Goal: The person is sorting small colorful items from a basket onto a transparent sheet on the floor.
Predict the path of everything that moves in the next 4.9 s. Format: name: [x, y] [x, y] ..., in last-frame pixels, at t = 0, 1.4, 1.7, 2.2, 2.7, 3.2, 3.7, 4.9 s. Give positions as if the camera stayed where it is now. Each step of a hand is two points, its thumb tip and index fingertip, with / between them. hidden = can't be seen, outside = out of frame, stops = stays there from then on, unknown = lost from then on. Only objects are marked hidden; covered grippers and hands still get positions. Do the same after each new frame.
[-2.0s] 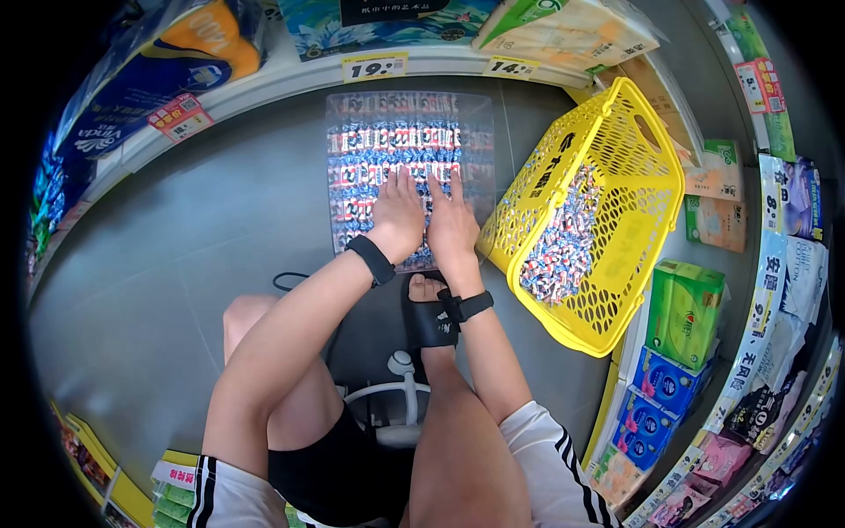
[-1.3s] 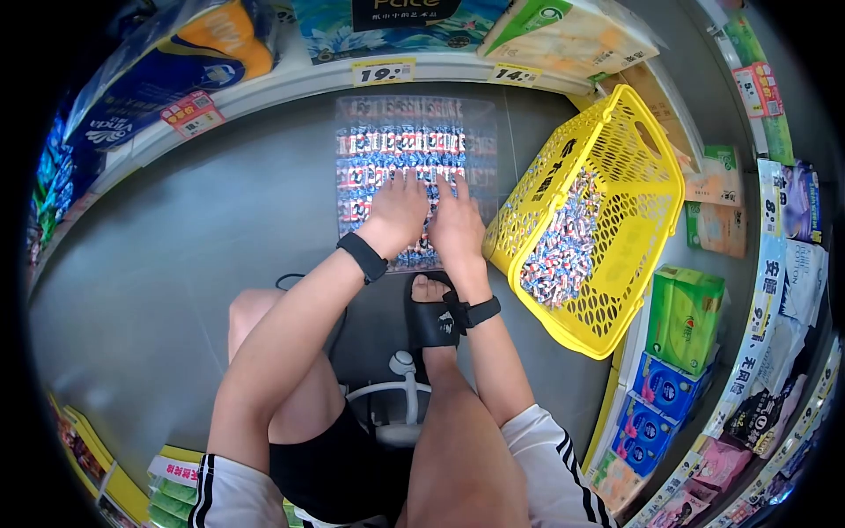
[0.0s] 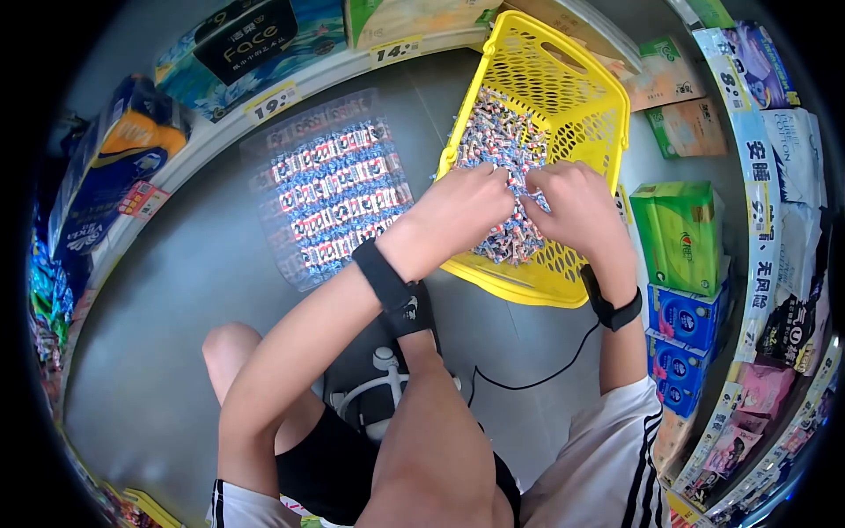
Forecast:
blue and white wrapped candy: hidden hidden hidden hidden hidden hidden [534, 215] [405, 189]
left hand: [482, 209]/[492, 201] [498, 229]/[493, 226] [501, 226]/[493, 224] [488, 227]/[483, 226] [497, 228]/[493, 227] [497, 223]/[501, 212] [495, 215]/[500, 214] [387, 208]/[387, 172]
right hand: [533, 197]/[542, 190] [526, 227]/[506, 218] [537, 223]/[512, 212] [538, 220]/[504, 208] [522, 228]/[509, 220] [538, 232]/[511, 223] [531, 227]/[518, 210] [412, 192]/[404, 168]

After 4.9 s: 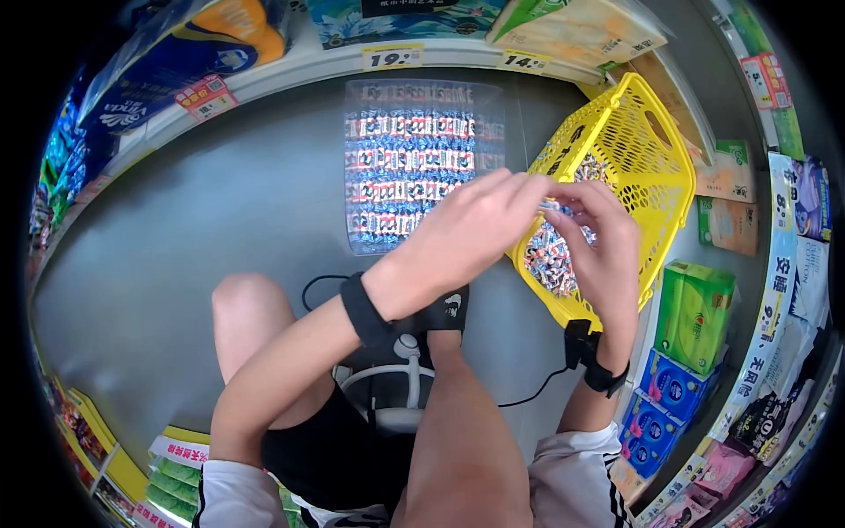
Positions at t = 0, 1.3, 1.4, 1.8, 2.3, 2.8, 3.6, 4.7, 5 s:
blue and white wrapped candy: [551, 205] [376, 170] [373, 171] [368, 173] [362, 182] [363, 185] [363, 185] hidden hidden
left hand: [526, 214]/[545, 184] [386, 239]/[374, 200] [380, 239]/[372, 200] [385, 243]/[374, 202] [394, 241]/[384, 210] [396, 237]/[382, 205] [401, 231]/[377, 209] stops
right hand: [553, 209]/[555, 185] [375, 174]/[377, 166] [368, 174]/[374, 166] [370, 176]/[367, 164] [365, 187]/[365, 174] [372, 182]/[368, 175] [373, 180]/[364, 178] [377, 186]/[375, 184] [379, 185]/[371, 184]

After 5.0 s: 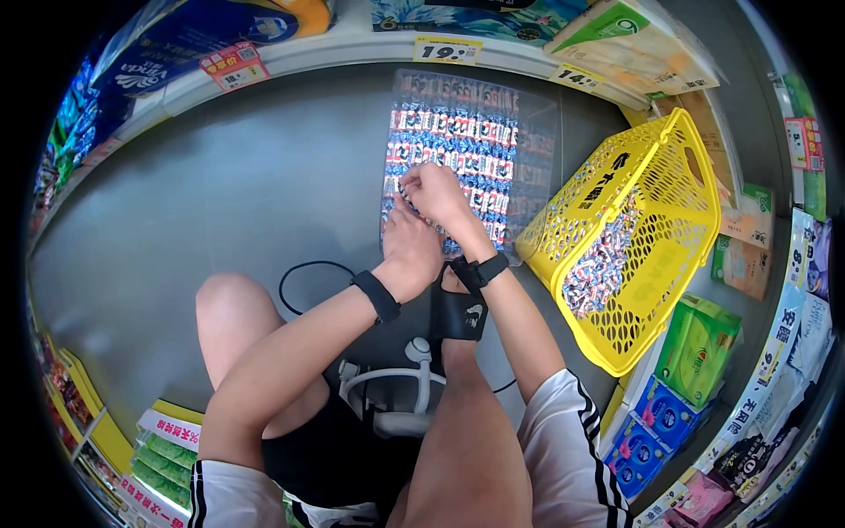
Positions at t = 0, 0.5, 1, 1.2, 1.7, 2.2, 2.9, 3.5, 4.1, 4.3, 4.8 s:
left hand: [437, 235]/[407, 209] [437, 234]/[409, 209] [436, 228]/[413, 205] [432, 231]/[413, 209] [435, 233]/[416, 205] [418, 257]/[427, 247] [580, 318]/[605, 306] [600, 272]/[601, 268] [600, 252]/[597, 247] [599, 252]/[596, 247] [599, 268]/[595, 265]
right hand: [414, 184]/[406, 181] [410, 186]/[398, 176] [408, 181]/[398, 173] [408, 182]/[397, 175] [415, 182]/[408, 174] [445, 224]/[434, 210] [632, 296]/[634, 275] [610, 256]/[608, 232] [604, 257]/[597, 232] [601, 256]/[595, 230] [613, 250]/[606, 233]

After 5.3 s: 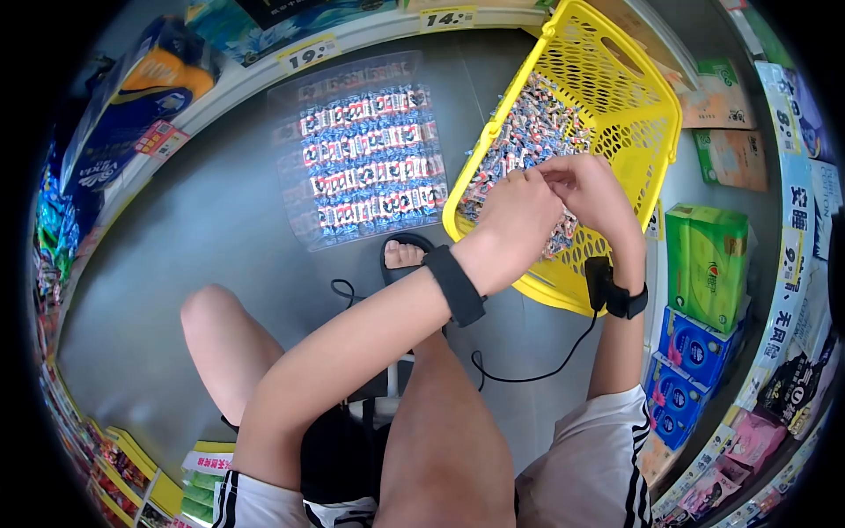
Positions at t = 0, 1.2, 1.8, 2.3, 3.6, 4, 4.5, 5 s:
blue and white wrapped candy: hidden [377, 182] [335, 171] [327, 176] [316, 186] stops
left hand: [521, 215]/[530, 198] [384, 234]/[372, 204] [342, 223]/[330, 197] [341, 225]/[333, 204] [344, 224]/[327, 190] [342, 223]/[328, 194] [351, 219]/[328, 205] [358, 214]/[329, 203]
right hand: [553, 182]/[537, 168] [386, 179]/[382, 170] [334, 172]/[331, 164] [329, 183]/[323, 169] [323, 175]/[317, 174] [319, 180]/[316, 173] [323, 181]/[315, 171] [322, 174]/[313, 168]

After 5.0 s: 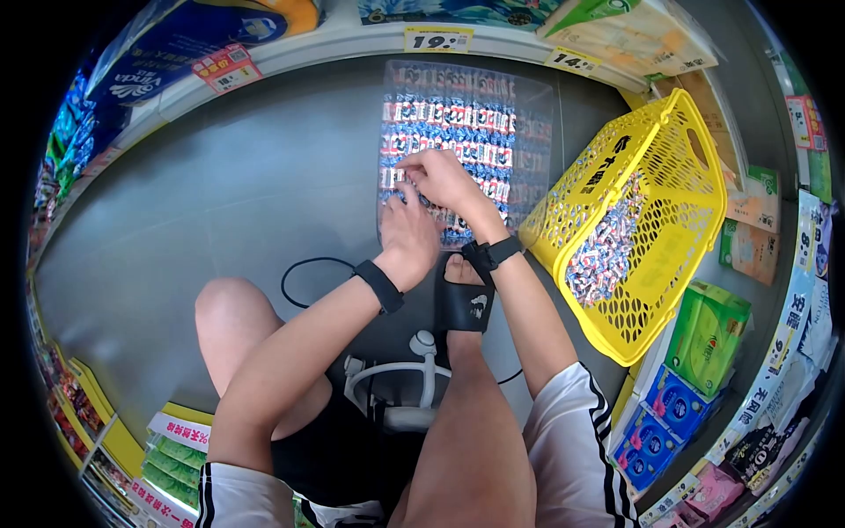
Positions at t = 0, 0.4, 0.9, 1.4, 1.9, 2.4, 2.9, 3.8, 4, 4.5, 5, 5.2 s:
blue and white wrapped candy: hidden hidden hidden hidden hidden hidden hidden [621, 268] [622, 271] [634, 285] [580, 240] [524, 211]
left hand: [436, 221]/[406, 200] [434, 227]/[413, 213] [482, 238]/[494, 223] [604, 274]/[611, 269] [578, 283]/[580, 279] [564, 279]/[561, 270] [568, 278]/[569, 271] [599, 283]/[609, 278] [602, 282]/[612, 280] [611, 299]/[634, 291] [538, 272]/[565, 249] [498, 245]/[516, 226]
right hand: [412, 170]/[402, 159] [436, 169]/[423, 163] [532, 250]/[522, 211] [639, 279]/[642, 258] [611, 283]/[597, 268] [604, 287]/[586, 270] [609, 287]/[591, 269] [632, 282]/[626, 264] [630, 280]/[622, 266] [640, 287]/[639, 275] [582, 244]/[581, 232] [529, 212]/[526, 205]

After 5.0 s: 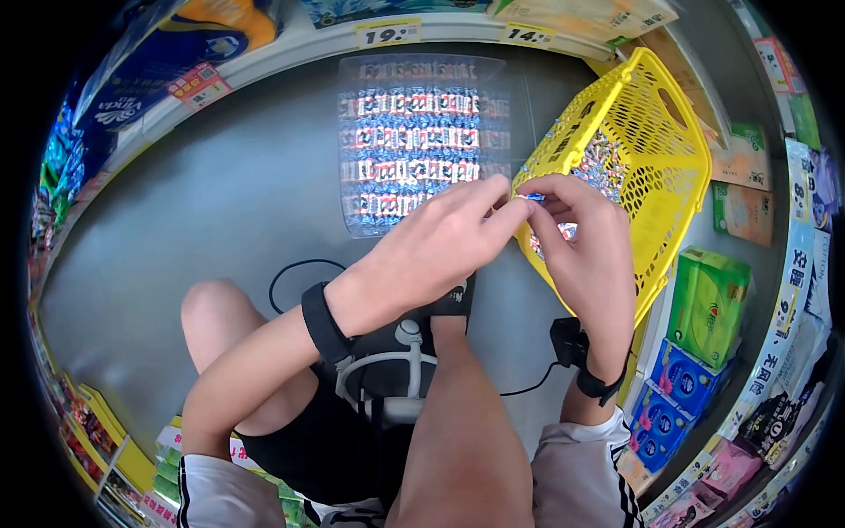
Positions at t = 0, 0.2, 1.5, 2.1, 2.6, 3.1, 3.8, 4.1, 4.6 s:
blue and white wrapped candy: [531, 198] [469, 176] [379, 153] [393, 169] [389, 170] [386, 170] hidden hidden hidden
left hand: [491, 237]/[514, 208] [447, 214]/[461, 192] [375, 222]/[373, 203] [400, 225]/[387, 218] [422, 223]/[392, 219] [425, 226]/[390, 217] [422, 223]/[390, 197] [405, 227]/[390, 210] [411, 222]/[425, 205]
right hand: [533, 202]/[531, 189] [475, 177]/[473, 171] [384, 155]/[379, 145] [404, 171]/[397, 163] [397, 176]/[395, 162] [391, 174]/[391, 162] [395, 175]/[393, 167] [412, 179]/[405, 170] [481, 245]/[472, 230]

